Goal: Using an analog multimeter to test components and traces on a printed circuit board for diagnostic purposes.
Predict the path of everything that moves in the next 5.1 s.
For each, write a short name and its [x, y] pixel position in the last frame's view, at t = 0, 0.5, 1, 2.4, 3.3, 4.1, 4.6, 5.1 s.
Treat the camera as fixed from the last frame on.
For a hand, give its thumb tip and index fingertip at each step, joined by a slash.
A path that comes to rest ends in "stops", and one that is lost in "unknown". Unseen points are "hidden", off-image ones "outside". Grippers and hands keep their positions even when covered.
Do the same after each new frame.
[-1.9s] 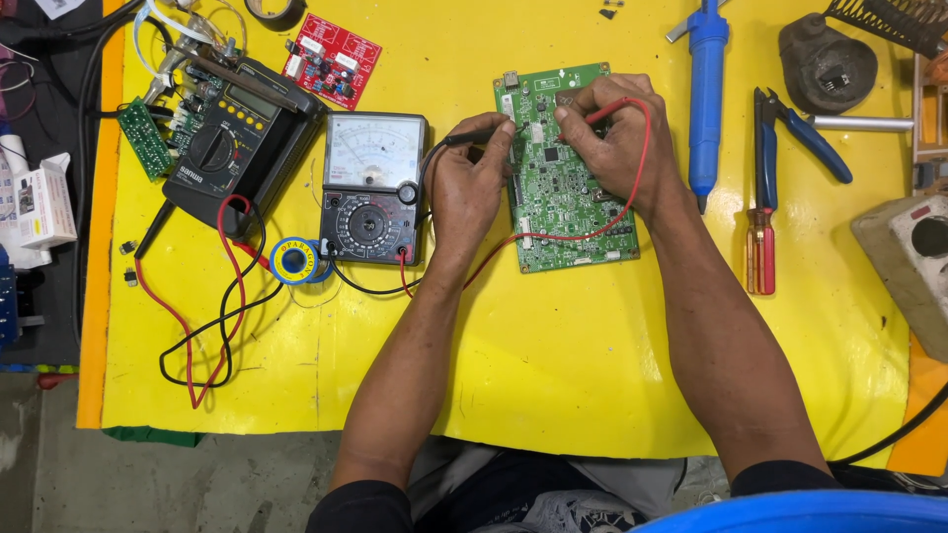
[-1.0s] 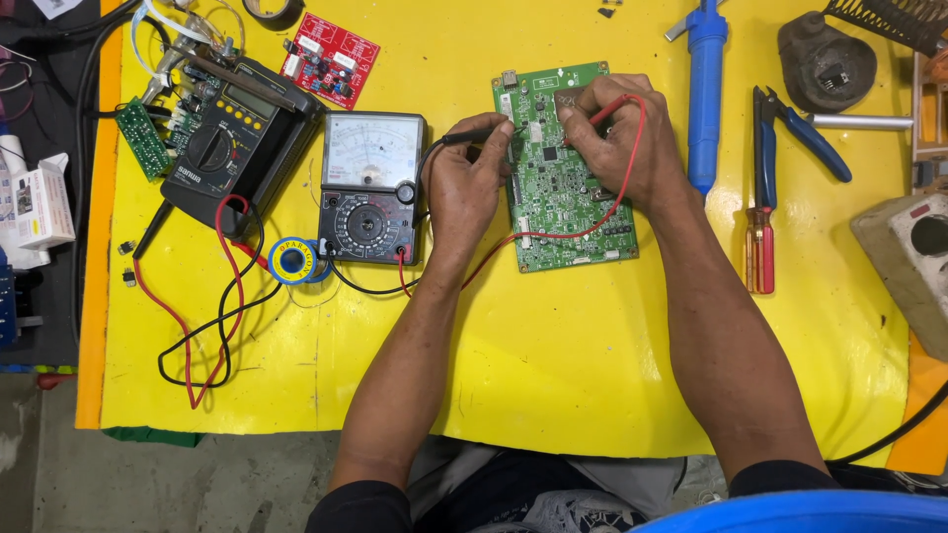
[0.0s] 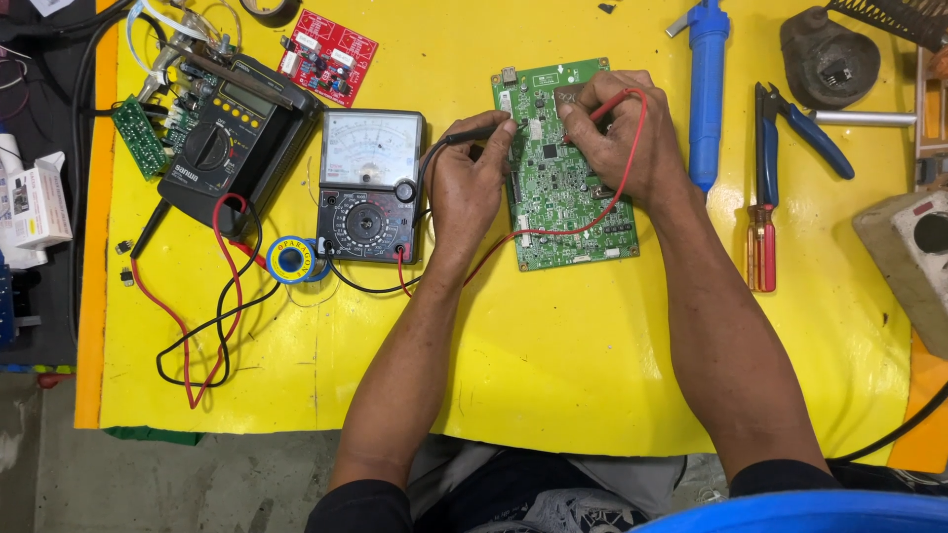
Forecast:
red multimeter probe: [598, 113] [597, 112] [599, 110] [586, 125] stops
left hand: [507, 125]/[505, 119] [507, 125]/[504, 118] [503, 123]/[502, 118] [517, 142]/[515, 149] stops
right hand: [564, 112]/[580, 127] [565, 112]/[579, 126] [564, 112]/[580, 126] [543, 136]/[558, 149] [542, 136]/[560, 145] stops

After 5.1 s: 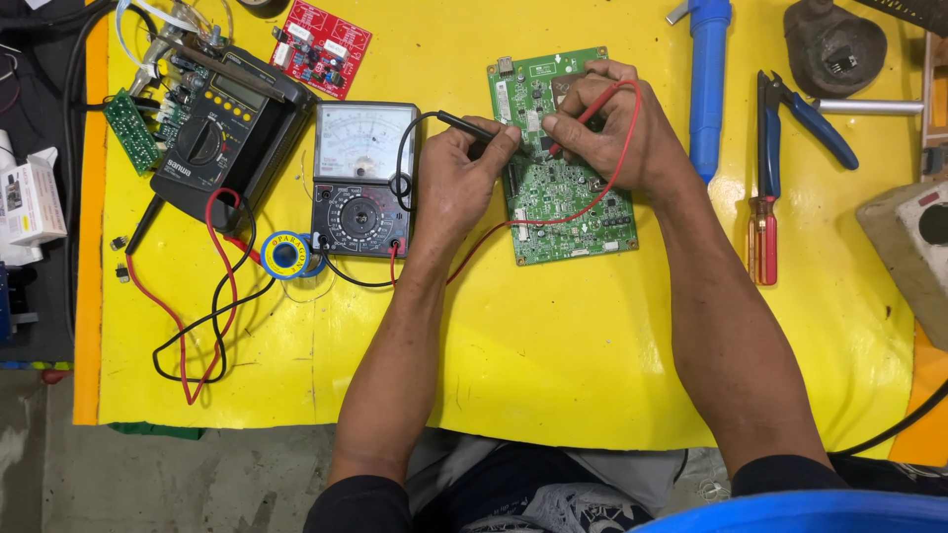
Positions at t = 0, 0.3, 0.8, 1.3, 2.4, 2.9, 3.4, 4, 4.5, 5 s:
black multimeter probe: [477, 132] [494, 142] stops
left hand: [516, 132]/[514, 138] [529, 145]/[525, 152] stops
right hand: [542, 121]/[564, 136] [550, 131]/[572, 142] [549, 133]/[570, 143] [549, 133]/[570, 143] [548, 140]/[573, 156] [546, 144]/[571, 155] [545, 147]/[565, 153] stops

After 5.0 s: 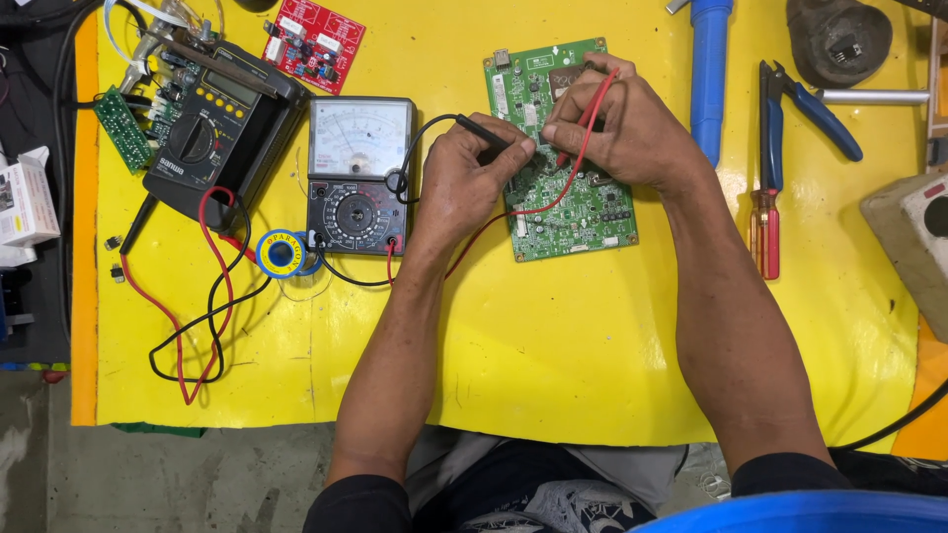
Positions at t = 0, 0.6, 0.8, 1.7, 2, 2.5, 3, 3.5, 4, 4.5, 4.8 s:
black multimeter probe: [493, 139] [492, 138] [492, 138] [512, 149] [518, 153] [514, 150] [516, 153] [516, 154] [512, 151] [519, 153] [508, 151]
left hand: [530, 143]/[526, 151] [529, 142]/[524, 148] [529, 141]/[524, 149] [553, 160]/[548, 159] [555, 162]/[549, 160] [552, 160]/[551, 155] [554, 159]/[550, 155] [553, 159]/[552, 155] [552, 161]/[549, 159] [556, 162]/[554, 159] [550, 161]/[546, 166]
right hand: [543, 139]/[561, 144] [543, 137]/[563, 145] [543, 136]/[565, 146] [561, 138]/[575, 135] [561, 137]/[577, 136] [564, 129]/[582, 134] [563, 130]/[577, 133] [564, 131]/[578, 136] [562, 133]/[575, 138] [561, 137]/[573, 137] [555, 156]/[577, 153]

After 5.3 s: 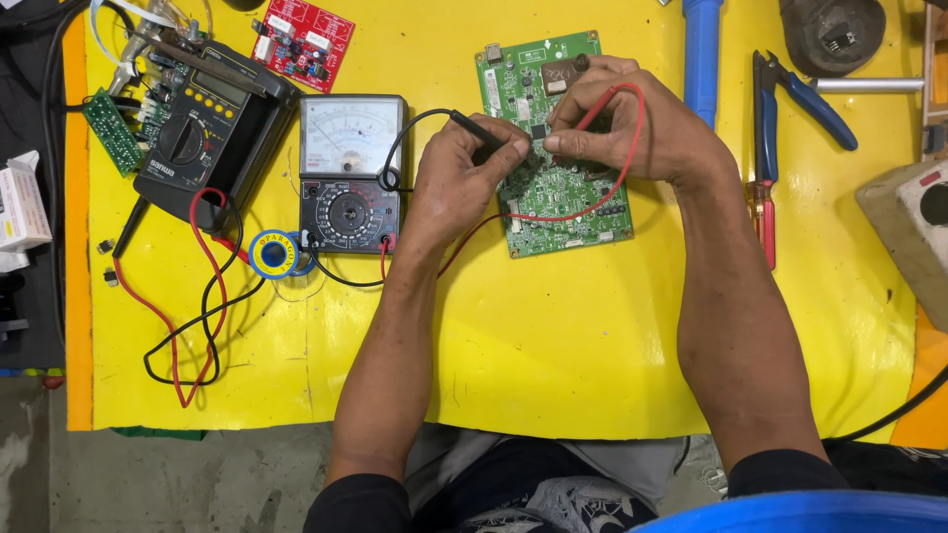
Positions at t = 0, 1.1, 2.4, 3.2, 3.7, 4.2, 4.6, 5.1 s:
black multimeter probe: [486, 136] [485, 136] [485, 134] [482, 133] [479, 130] [483, 131] [480, 131] [466, 123]
left hand: [524, 145]/[524, 152] [524, 143]/[524, 151] [522, 136]/[521, 143] [520, 135]/[521, 139] [519, 133]/[519, 136] [520, 134]/[521, 137] [516, 134]/[516, 139] [503, 129]/[504, 138]
right hand: [544, 151]/[560, 140] [544, 150]/[558, 145] [541, 138]/[556, 140] [538, 137]/[556, 140] [539, 137]/[556, 138] [537, 137]/[555, 142] [540, 127]/[555, 131] [526, 151]/[539, 150]

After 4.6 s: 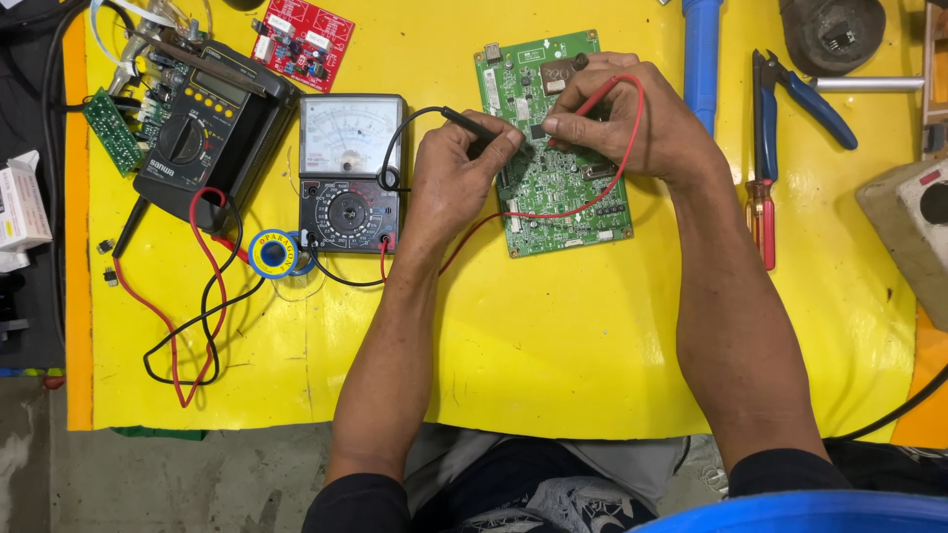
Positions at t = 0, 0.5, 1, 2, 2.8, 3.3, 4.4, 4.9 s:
red multimeter probe: [582, 110] [567, 127] [566, 124] [565, 124] [567, 121] [568, 118] [567, 119] [571, 126]
right hand: [541, 127]/[555, 131] [527, 150]/[539, 150] [525, 150]/[538, 151] [524, 150]/[537, 149] [528, 147]/[539, 143] [528, 138]/[541, 141] [528, 144]/[541, 141] [528, 150]/[545, 151]

